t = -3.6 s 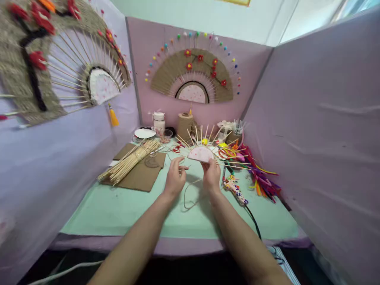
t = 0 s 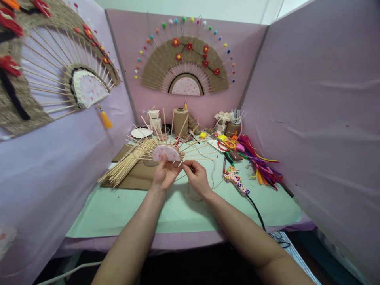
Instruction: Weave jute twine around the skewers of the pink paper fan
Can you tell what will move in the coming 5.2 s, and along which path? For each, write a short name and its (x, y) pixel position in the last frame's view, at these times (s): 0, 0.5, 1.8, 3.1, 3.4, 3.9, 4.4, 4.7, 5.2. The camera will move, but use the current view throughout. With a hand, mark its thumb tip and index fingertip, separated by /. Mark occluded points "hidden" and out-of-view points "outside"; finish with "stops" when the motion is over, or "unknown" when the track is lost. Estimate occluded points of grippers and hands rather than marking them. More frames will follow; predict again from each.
pink paper fan with skewers: (166, 154) (172, 157) (167, 152) (161, 151) (160, 149) (160, 149) (167, 151) (184, 158) (179, 154)
jute twine strand: (193, 196) (191, 198) (189, 194) (198, 153) (199, 153) (200, 154) (198, 156) (200, 158) (197, 173)
left hand: (164, 151)/(171, 149) (171, 155)/(176, 154) (172, 155)/(167, 151) (170, 154)/(165, 151) (168, 152)/(165, 150) (168, 153)/(165, 150) (171, 155)/(172, 153) (184, 163)/(189, 163) (181, 159)/(182, 160)
right hand: (185, 166)/(182, 166) (200, 154)/(196, 154) (185, 163)/(184, 162) (202, 153)/(201, 154) (203, 153)/(203, 154) (203, 153)/(205, 154) (200, 155)/(199, 156) (201, 156)/(200, 158) (207, 155)/(203, 149)

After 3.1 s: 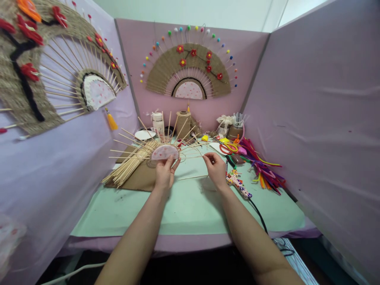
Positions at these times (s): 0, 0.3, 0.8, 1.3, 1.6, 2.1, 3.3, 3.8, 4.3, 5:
pink paper fan with skewers: (165, 153) (163, 151) (163, 151) (170, 153) (187, 160) (182, 156) (186, 143) (170, 149) (182, 154) (183, 151)
jute twine strand: (201, 155) (201, 155) (202, 157) (201, 158) (202, 161) (199, 175) (192, 159) (191, 185) (192, 175) (218, 181)
left hand: (174, 156)/(168, 153) (171, 154)/(168, 152) (171, 154)/(168, 152) (175, 157)/(175, 155) (187, 165)/(191, 165) (184, 161)/(185, 162) (186, 150)/(187, 141) (171, 151)/(161, 146) (185, 158)/(182, 149) (184, 162)/(189, 154)
right hand: (205, 156)/(204, 157) (206, 155)/(206, 156) (205, 155)/(207, 156) (203, 158)/(202, 158) (204, 158)/(203, 160) (210, 157)/(205, 152) (193, 165)/(197, 148) (203, 155)/(201, 152) (189, 167)/(185, 166) (220, 165)/(219, 164)

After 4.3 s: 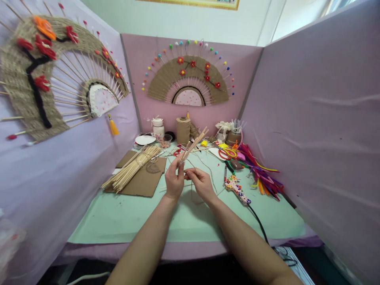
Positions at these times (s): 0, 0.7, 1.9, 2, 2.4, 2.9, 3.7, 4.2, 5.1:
pink paper fan with skewers: (181, 159) (182, 157) (181, 159) (180, 158) (181, 158) (180, 157) (186, 163) stops
jute twine strand: (191, 180) (216, 187) (220, 177) (211, 189) (201, 218) stops
floral patterned glue gun: (236, 189) (236, 189) (236, 189) (236, 189) (236, 187) (236, 185) (224, 193) stops
left hand: (184, 164)/(182, 155) (184, 168)/(188, 160) (183, 168)/(191, 161) (182, 167)/(189, 159) (182, 167)/(187, 158) (181, 166)/(185, 157) (191, 173)/(198, 166) (196, 175)/(201, 175) (195, 175)/(201, 175)
right hand: (188, 173)/(184, 171) (218, 170)/(217, 169) (248, 181)/(251, 177) (231, 192)/(229, 188) (225, 180)/(221, 180) (237, 191)/(241, 189) (223, 204)/(221, 205) (224, 199)/(217, 198) (222, 198)/(217, 202)

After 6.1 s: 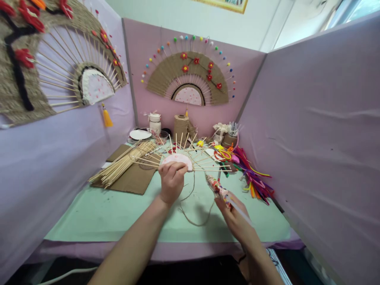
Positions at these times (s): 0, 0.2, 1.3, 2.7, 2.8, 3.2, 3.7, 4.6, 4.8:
jute twine strand: (191, 221) (191, 221) (217, 187) (194, 169) (196, 169) (198, 169) (199, 170) (191, 175) (188, 197)
floral patterned glue gun: (219, 191) (233, 189) (241, 200) stops
left hand: (182, 169)/(189, 168) (179, 168)/(186, 166) (182, 168)/(189, 168) (178, 166)/(174, 158) (178, 166)/(174, 159) (178, 166)/(171, 159) (177, 166)/(172, 159) (178, 167)/(181, 162) (179, 168)/(181, 162)
right hand: (219, 198)/(215, 195) (232, 194)/(234, 189) (233, 171)/(233, 173) (195, 168)/(194, 175) (198, 167)/(196, 174) (201, 167)/(199, 173) (201, 169)/(200, 177) (202, 169)/(196, 173) (204, 169)/(202, 165)

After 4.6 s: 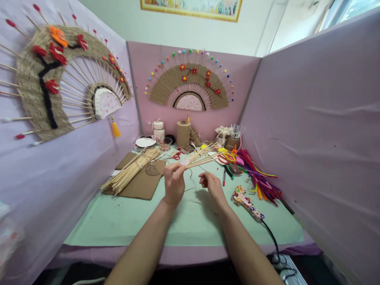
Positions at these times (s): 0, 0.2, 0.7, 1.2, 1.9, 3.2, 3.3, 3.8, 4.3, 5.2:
pink paper fan with skewers: (183, 164) (185, 165) (192, 168) (199, 165) (185, 164) (182, 164) (181, 163) (173, 161) (170, 161) (188, 167)
jute twine strand: (196, 178) (194, 200) (202, 211) (202, 211) (200, 199) (204, 181) (205, 181) (207, 176) (206, 175) (211, 174)
left hand: (183, 171)/(185, 166) (184, 173)/(185, 166) (195, 177)/(201, 170) (190, 167)/(199, 179) (188, 170)/(189, 171) (187, 171)/(187, 171) (186, 170)/(187, 171) (179, 166)/(178, 168) (176, 164)/(175, 166) (189, 174)/(188, 174)
right hand: (206, 172)/(200, 176) (209, 172)/(206, 168) (199, 175)/(197, 170) (204, 174)/(207, 163) (196, 180)/(195, 177) (205, 174)/(205, 173) (205, 174)/(206, 172) (208, 173)/(208, 171) (208, 173)/(211, 169) (215, 169)/(218, 168)

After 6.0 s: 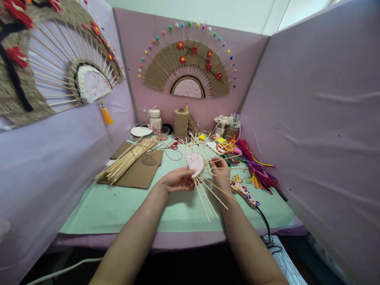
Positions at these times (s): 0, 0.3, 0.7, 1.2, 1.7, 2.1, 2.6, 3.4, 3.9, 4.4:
pink paper fan with skewers: (195, 164) (188, 158) (176, 153) (185, 156) (181, 155) (175, 151) (174, 150) (181, 152) stops
jute twine strand: (210, 165) (209, 163) (198, 169) (197, 171) (200, 170) (196, 179) stops
floral patterned glue gun: (244, 191) (244, 191) (244, 191) (244, 191) (244, 191) (244, 191) (240, 183) (210, 170) stops
left hand: (196, 171)/(196, 172) (191, 165)/(191, 165) (185, 158)/(183, 157) (194, 164)/(191, 162) (189, 161)/(188, 160) (183, 155)/(180, 155) (182, 155)/(180, 156) (190, 160)/(189, 156) stops
right hand: (210, 160)/(212, 160) (212, 161)/(212, 160) (202, 166)/(201, 165) (196, 168)/(196, 169) (206, 166)/(204, 160) (242, 166)/(240, 163) (237, 188)/(240, 187) (205, 178)/(198, 182) stops

